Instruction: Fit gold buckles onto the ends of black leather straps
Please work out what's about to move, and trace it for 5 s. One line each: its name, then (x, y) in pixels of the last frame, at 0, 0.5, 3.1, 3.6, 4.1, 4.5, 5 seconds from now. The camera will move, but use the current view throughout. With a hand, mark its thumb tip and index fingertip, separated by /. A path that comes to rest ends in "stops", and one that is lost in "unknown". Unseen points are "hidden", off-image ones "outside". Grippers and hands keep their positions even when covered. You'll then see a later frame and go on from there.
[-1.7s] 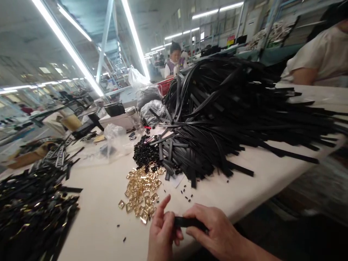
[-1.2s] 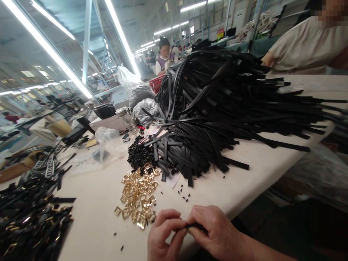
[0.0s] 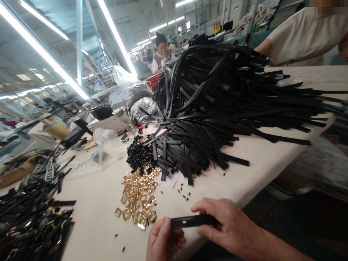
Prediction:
black leather strap: (193, 221) (187, 225) hidden (193, 203) (193, 203) (192, 198) (189, 201)
black keeper loop: hidden hidden hidden hidden (168, 173) (179, 194) (184, 198)
left hand: (170, 216)/(177, 230) (180, 221)/(186, 239) unknown
right hand: (202, 227)/(192, 215) (193, 225)/(195, 233) unknown

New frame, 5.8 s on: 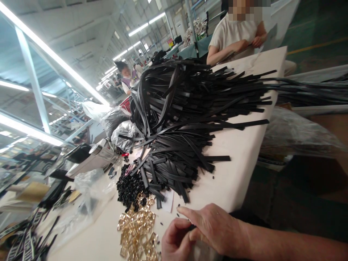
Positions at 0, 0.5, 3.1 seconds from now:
black leather strap: (194, 228) (198, 230) (193, 242)
left hand: (193, 230)/(189, 227) (186, 233)/(185, 234) outside
right hand: (194, 233)/(179, 212) (191, 240)/(186, 227) (193, 242)/(193, 244)

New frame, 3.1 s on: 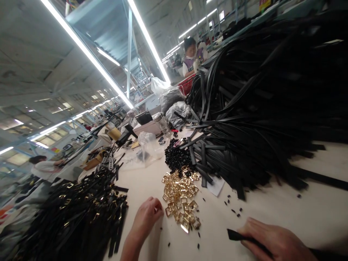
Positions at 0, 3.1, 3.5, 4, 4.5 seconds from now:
black leather strap: (242, 238) (249, 242) (252, 244) (251, 244) (257, 250)
gold buckle: hidden hidden (237, 238) (244, 238) (246, 243)
right hand: (242, 238)/(241, 240) (263, 251)/(259, 255) (262, 255)/(261, 259) (260, 255)/(257, 258) outside

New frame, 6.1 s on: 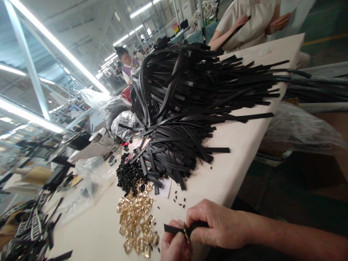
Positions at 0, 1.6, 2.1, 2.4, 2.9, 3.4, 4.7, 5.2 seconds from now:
black leather strap: (188, 228) (196, 234) (180, 230) (177, 210) (170, 201) (168, 200) (170, 189) hidden
black keeper loop: hidden hidden hidden (177, 217) (179, 215) (177, 208) (180, 199) hidden
gold buckle: (185, 231) (189, 235) (177, 227) (179, 223) (182, 220) hidden (186, 204) hidden
left hand: (182, 227)/(181, 234) (195, 241)/(187, 224) unknown
right hand: (193, 239)/(188, 237) (198, 240)/(197, 242) (178, 217)/(181, 221) (182, 229)/(182, 220) (179, 220)/(177, 222) (177, 214)/(184, 221) (181, 202)/(183, 211) unknown

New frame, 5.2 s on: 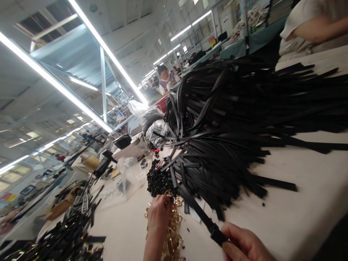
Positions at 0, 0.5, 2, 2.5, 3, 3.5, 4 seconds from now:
black leather strap: hidden hidden hidden hidden (192, 236) outside outside
black keeper loop: hidden hidden hidden hidden (211, 248) outside outside

